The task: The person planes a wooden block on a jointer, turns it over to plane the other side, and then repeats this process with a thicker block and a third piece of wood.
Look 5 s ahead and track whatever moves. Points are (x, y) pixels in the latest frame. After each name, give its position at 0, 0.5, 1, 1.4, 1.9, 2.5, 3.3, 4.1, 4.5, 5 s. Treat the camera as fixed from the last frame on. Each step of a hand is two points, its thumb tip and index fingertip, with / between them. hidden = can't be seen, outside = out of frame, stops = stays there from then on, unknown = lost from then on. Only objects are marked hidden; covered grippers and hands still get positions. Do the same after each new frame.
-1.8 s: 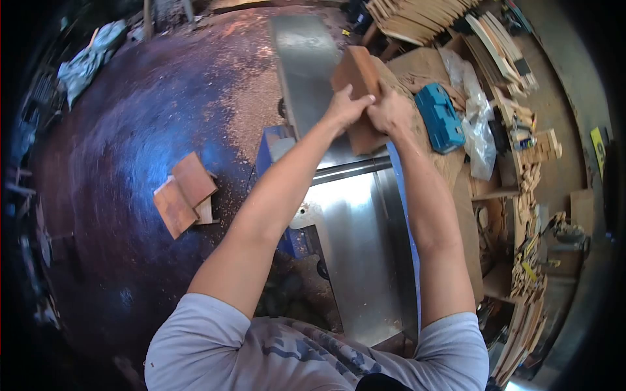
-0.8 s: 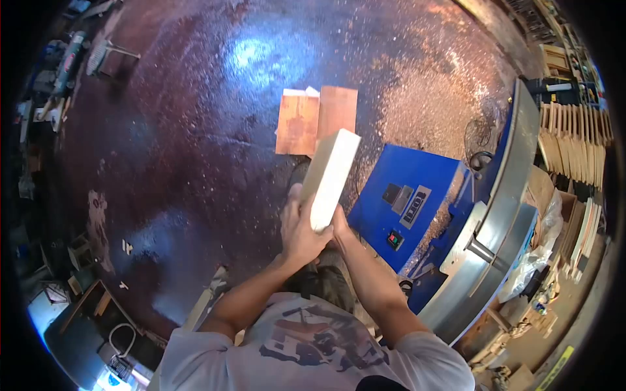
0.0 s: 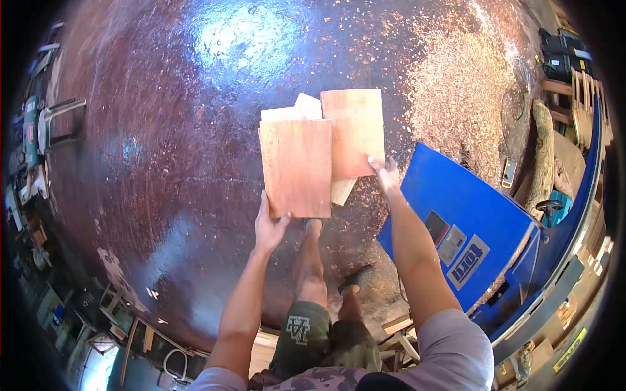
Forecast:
reddish wooden block with orange streak: (354, 132) (419, 156) outside outside (479, 374) (486, 369) (506, 353) (520, 339) (528, 330) (539, 316)
left hand: (288, 214)/(264, 192) (289, 250)/(267, 228) outside outside outside/(463, 374) (487, 372)/(500, 356) (507, 356)/(523, 337) (523, 344)/(537, 323) (534, 334)/(544, 313) (545, 323)/(554, 300)
right hand: (367, 160)/(383, 158) (421, 196)/(437, 187) outside outside (452, 382)/(465, 381) (466, 375)/(476, 370) (489, 362)/(496, 358) (506, 352)/(513, 347) (516, 343)/(524, 337) (527, 331)/(534, 322)

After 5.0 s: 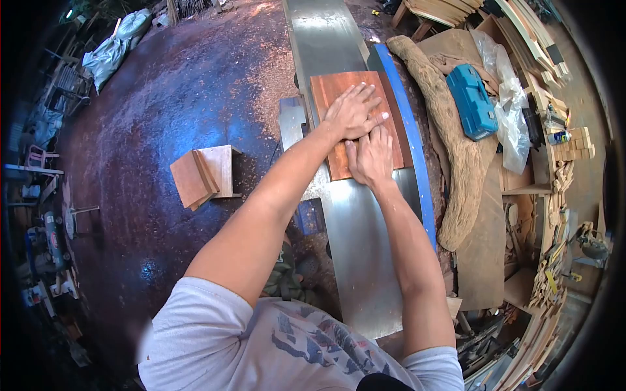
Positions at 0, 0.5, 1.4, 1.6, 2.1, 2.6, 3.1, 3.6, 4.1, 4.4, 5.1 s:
reddish wooden block with orange streak: (356, 123) (351, 104) (318, 55) (291, 48) (188, 180) (371, 301) (421, 301) (417, 242) (422, 232) (424, 226) (409, 181)
left hand: (386, 117)/(378, 99) (379, 95)/(372, 81) (309, 49)/(296, 49) (279, 44)/(268, 49) (203, 198)/(256, 203) (341, 280)/(345, 264) (362, 289)/(348, 254) (432, 270)/(419, 237) (431, 256)/(418, 216) (428, 252)/(411, 205) (425, 210)/(406, 167)
right hand: (349, 143)/(362, 133) (342, 121)/(358, 112) (303, 64)/(316, 51) (289, 47)/(296, 44) (382, 299)/(377, 282) (398, 349)/(391, 321) (411, 336)/(451, 314) (424, 280)/(446, 260) (418, 267)/(445, 232) (417, 266)/(442, 225) (419, 218)/(435, 178)

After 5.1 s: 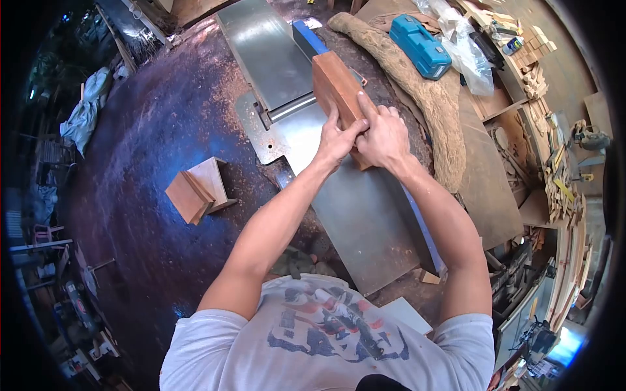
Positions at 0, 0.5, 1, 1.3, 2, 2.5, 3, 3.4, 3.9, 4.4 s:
reddish wooden block with orange streak: (342, 106) (323, 77) (304, 50) (295, 40) (335, 114) (384, 171) (353, 125) (346, 108) (338, 96) (325, 76)
left hand: (366, 122)/(340, 99) (340, 85)/(316, 75) (316, 49)/(296, 46) (307, 36)/(287, 36) (329, 136)/(318, 119) (411, 200)/(376, 172) (376, 140)/(354, 120) (363, 120)/(342, 100) (355, 104)/(336, 90) (338, 80)/(327, 69)
right hand: (365, 133)/(364, 94) (340, 97)/(340, 62) (318, 63)/(315, 34) (308, 49)/(305, 25) (365, 159)/(369, 107) (407, 216)/(409, 183) (375, 159)/(375, 122) (365, 139)/(364, 103) (355, 124)/(354, 90) (342, 100)/(339, 69)

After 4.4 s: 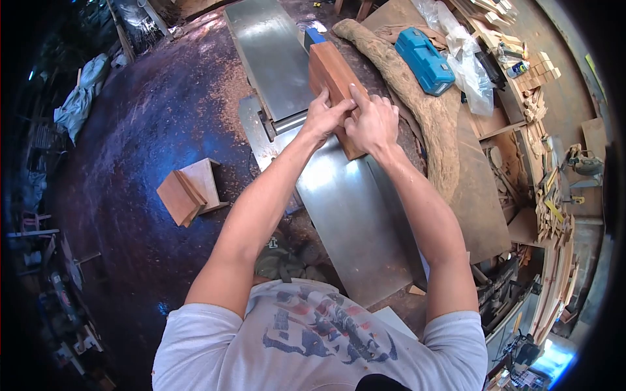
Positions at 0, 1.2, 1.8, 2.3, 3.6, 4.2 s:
reddish wooden block with orange streak: (339, 93) (314, 57) (300, 38) (274, 104) (312, 265) (348, 240)
left hand: (353, 100)/(340, 85) (324, 54)/(316, 52) (310, 32)/(305, 34) (225, 176)/(244, 158) (277, 300)/(293, 264) (336, 260)/(340, 237)
right hand: (354, 121)/(354, 87) (325, 70)/(323, 46) (310, 46)/(314, 20) (322, 106)/(316, 81) (347, 320)/(368, 259) (363, 280)/(358, 262)

